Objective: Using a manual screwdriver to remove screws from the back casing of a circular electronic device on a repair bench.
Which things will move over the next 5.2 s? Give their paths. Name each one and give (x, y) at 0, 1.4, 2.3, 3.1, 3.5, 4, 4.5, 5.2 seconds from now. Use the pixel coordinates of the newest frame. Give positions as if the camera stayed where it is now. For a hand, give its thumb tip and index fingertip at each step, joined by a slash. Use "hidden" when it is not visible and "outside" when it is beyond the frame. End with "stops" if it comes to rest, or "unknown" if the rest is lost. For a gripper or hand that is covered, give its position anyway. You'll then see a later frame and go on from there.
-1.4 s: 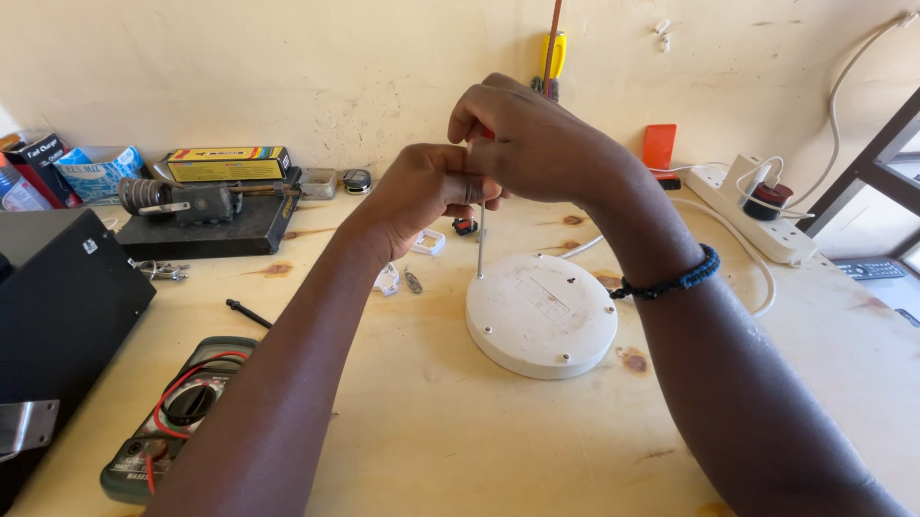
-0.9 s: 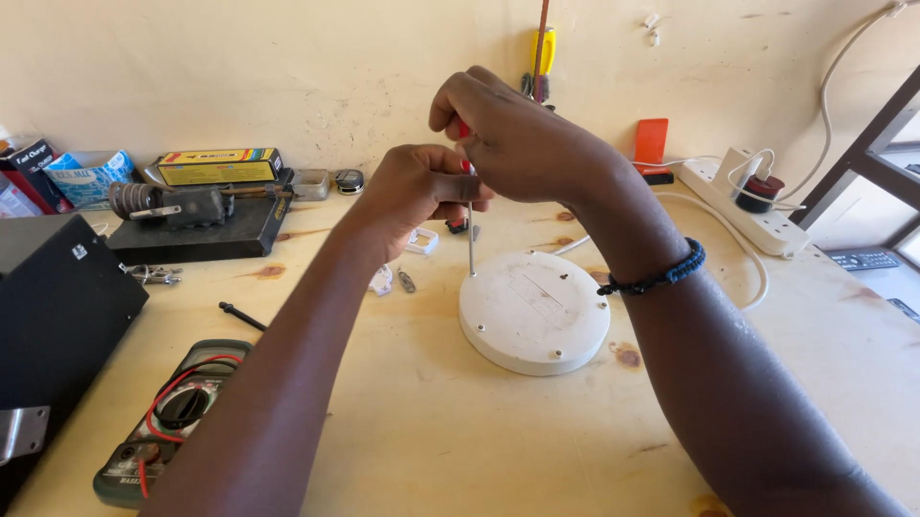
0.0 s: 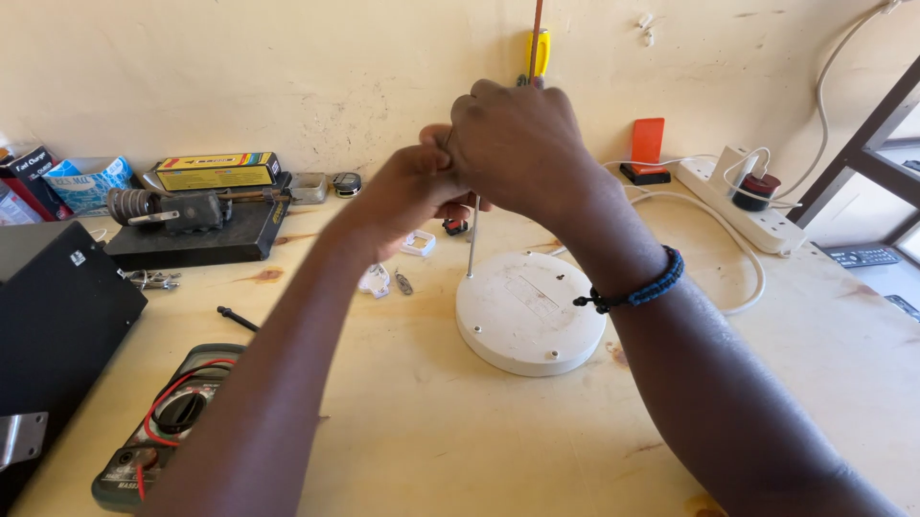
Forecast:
red-handled screwdriver: (476, 205) (468, 201) (471, 199) (480, 218) (469, 224) (507, 186) (559, 155) (570, 173)
left hand: (481, 186)/(477, 194) (487, 199)/(461, 180) (478, 190)/(471, 180) (490, 220)/(488, 201) (474, 237)/(480, 211) (538, 307)/(468, 293) (521, 288)/(466, 232) (492, 275)/(474, 277)
right hand: (467, 161)/(483, 139) (473, 151)/(445, 149) (470, 133)/(457, 120) (476, 156)/(443, 157) (467, 168)/(434, 176) (506, 130)/(479, 124) (570, 93)/(537, 103) (567, 130)/(557, 136)

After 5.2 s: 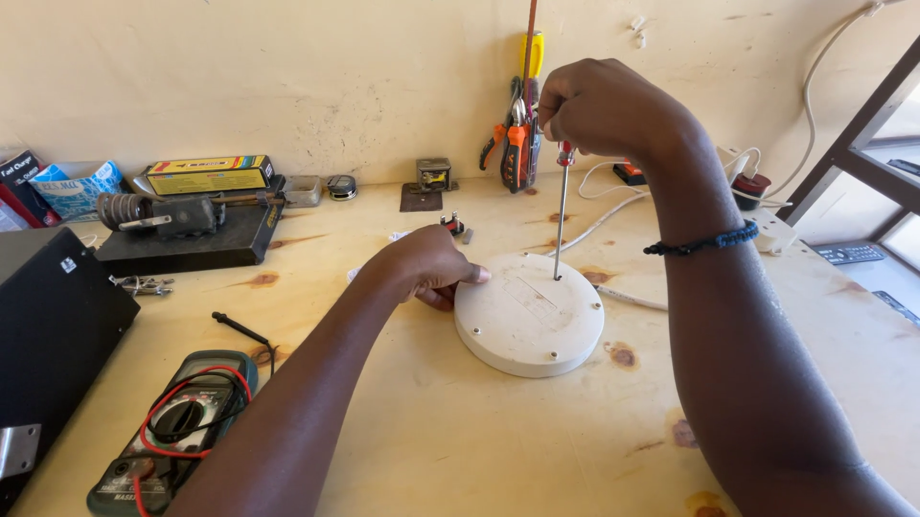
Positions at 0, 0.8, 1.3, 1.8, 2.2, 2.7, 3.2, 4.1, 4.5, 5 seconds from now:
red-handled screwdriver: (565, 175) (571, 170) (583, 128) (501, 178) (473, 216) (480, 209) (486, 202) (476, 214) (454, 239) (454, 239)
round white electronic device: (529, 313) (516, 310) (512, 275) (516, 266) (516, 270) (519, 271) (520, 269) (506, 270) (502, 284) (499, 286)
left hand: (489, 277)/(470, 280) (499, 251)/(459, 255) (489, 219)/(487, 215) (488, 211)/(487, 196) (485, 214)/(481, 205) (484, 215)/(488, 203) (481, 214)/(494, 195) (467, 223)/(476, 206) (467, 237)/(461, 230) (466, 239)/(456, 237)
right hand: (562, 133)/(551, 139) (579, 119)/(565, 127) (589, 73)/(580, 80) (491, 141)/(490, 143) (440, 187)/(446, 182) (457, 173)/(458, 172) (478, 160)/(467, 164) (463, 173)/(451, 175) (445, 207)/(427, 217) (436, 203)/(433, 214)

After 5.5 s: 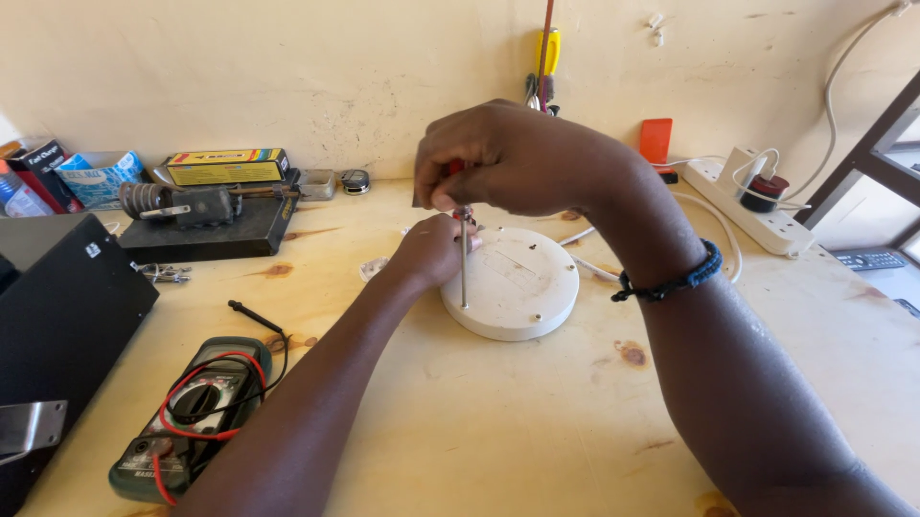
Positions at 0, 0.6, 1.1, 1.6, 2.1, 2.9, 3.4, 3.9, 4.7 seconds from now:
red-handled screwdriver: (463, 227) (455, 217) (463, 214) (457, 217) (454, 213) (453, 207) (456, 209) (458, 210) (449, 206)
left hand: (479, 239)/(480, 233) (472, 223)/(470, 230) (460, 215)/(466, 183) (458, 216)/(467, 180) (463, 216)/(467, 175) (478, 211)/(455, 200) (465, 201)/(486, 190) (487, 191)/(479, 182) (470, 203)/(480, 201)
right hand: (456, 198)/(428, 209) (457, 195)/(418, 156) (459, 199)/(429, 177) (416, 139)/(418, 157) (444, 165)/(420, 156) (459, 149)/(427, 126) (480, 145)/(432, 167) (418, 146)/(442, 109) (476, 143)/(434, 142)

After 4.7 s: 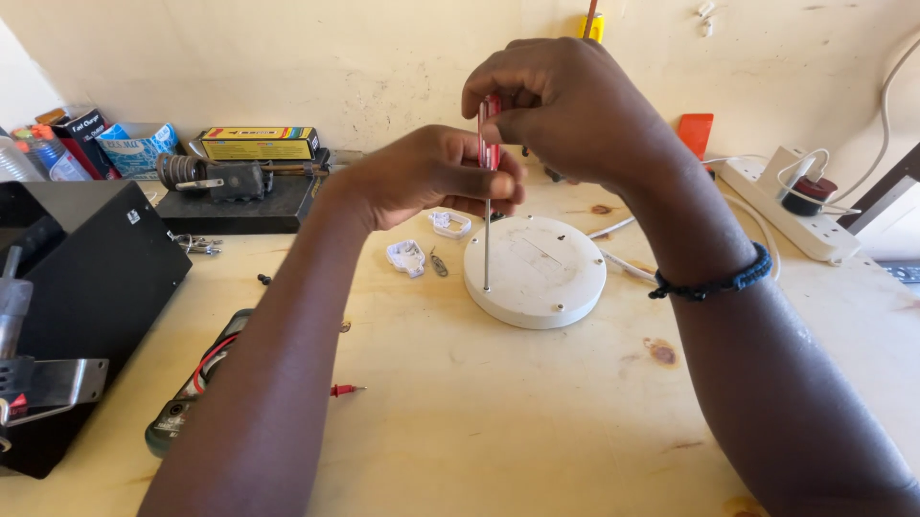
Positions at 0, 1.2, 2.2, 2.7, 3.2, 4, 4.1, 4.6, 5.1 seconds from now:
red-handled screwdriver: (489, 191) (494, 191) (497, 194) (494, 183) (568, 169) (571, 195) (570, 196) (573, 216) (560, 215)
left hand: (513, 188)/(520, 187) (507, 195)/(488, 180) (527, 196)/(492, 171) (512, 179)/(490, 169) (559, 242)/(574, 227) (516, 330)/(572, 273) (518, 332)/(572, 271) (528, 310)/(560, 287) (571, 243)/(587, 235)
right hand: (522, 126)/(478, 123) (529, 131)/(462, 122) (484, 147)/(468, 116) (494, 139)/(475, 100) (575, 126)/(547, 85) (570, 153)/(552, 127) (569, 154)/(551, 124) (577, 201)/(573, 193) (547, 157)/(567, 174)

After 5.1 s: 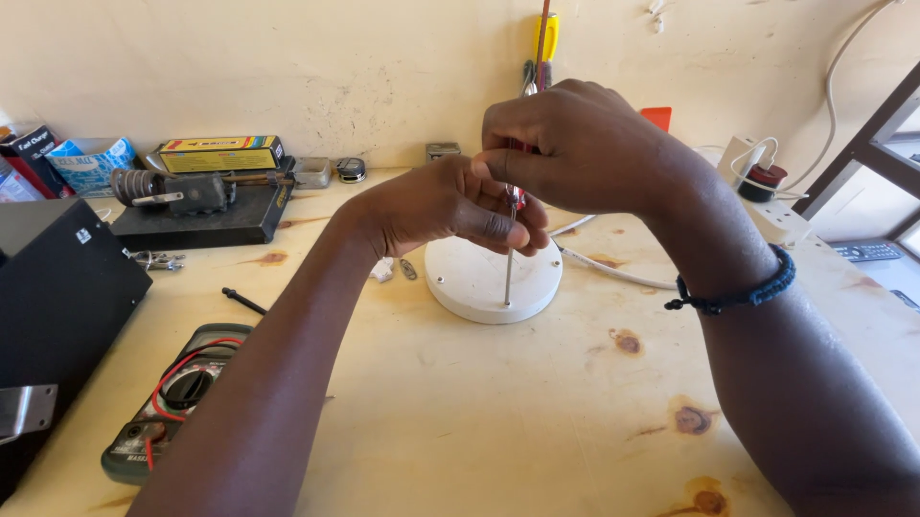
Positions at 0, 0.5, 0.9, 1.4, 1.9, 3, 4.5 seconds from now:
left hand: (523, 239)/(541, 231) (516, 217)/(521, 211) (552, 215)/(515, 217) (566, 216)/(541, 203) (530, 198)/(537, 194) (528, 202)/(547, 207) (570, 226)/(537, 210)
right hand: (498, 156)/(519, 172) (503, 180)/(467, 184) (513, 148)/(536, 176) (514, 177)/(481, 175) (512, 157)/(473, 140) (507, 143)/(485, 161) (496, 193)/(500, 167)

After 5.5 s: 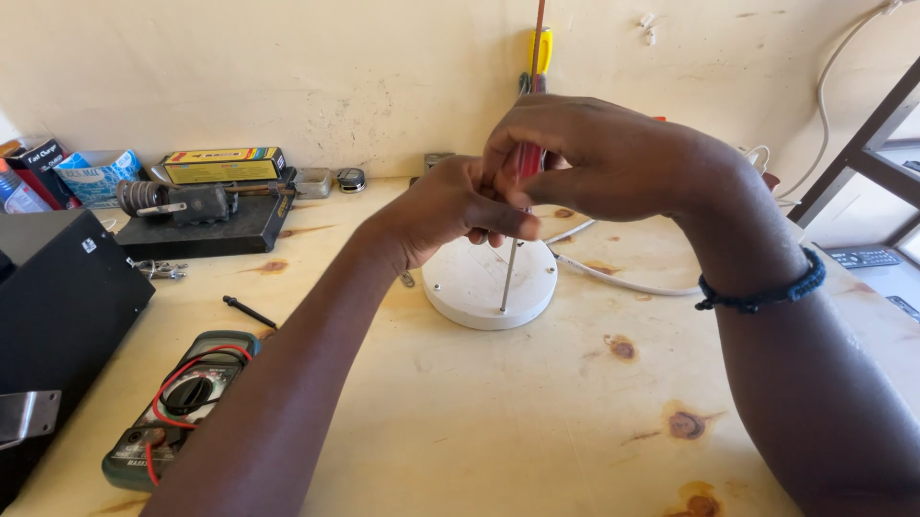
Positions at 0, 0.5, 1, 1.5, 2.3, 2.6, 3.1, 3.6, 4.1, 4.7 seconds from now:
red-handled screwdriver: (517, 224) (510, 226) (509, 223) (506, 220) (564, 178) (576, 178) (572, 179) (561, 171) (580, 151) (578, 185)
round white electronic device: (489, 274) (489, 274) (489, 274) (489, 274) (488, 278) (488, 277) (481, 278) (482, 276) (490, 293) (491, 295)
left hand: (536, 235)/(516, 217) (522, 236)/(523, 221) (517, 229)/(515, 219) (516, 250)/(509, 222) (533, 302)/(537, 268) (552, 339)/(526, 231) (491, 330)/(524, 260) (515, 264)/(457, 225) (503, 271)/(482, 243) (549, 333)/(551, 280)
right hand: (535, 182)/(491, 181) (549, 185)/(489, 189) (538, 183)/(478, 173) (519, 176)/(483, 151) (579, 134)/(556, 127) (584, 135)/(569, 121) (579, 133)/(567, 134) (573, 133)/(561, 134) (597, 103)/(589, 103) (586, 132)/(577, 140)

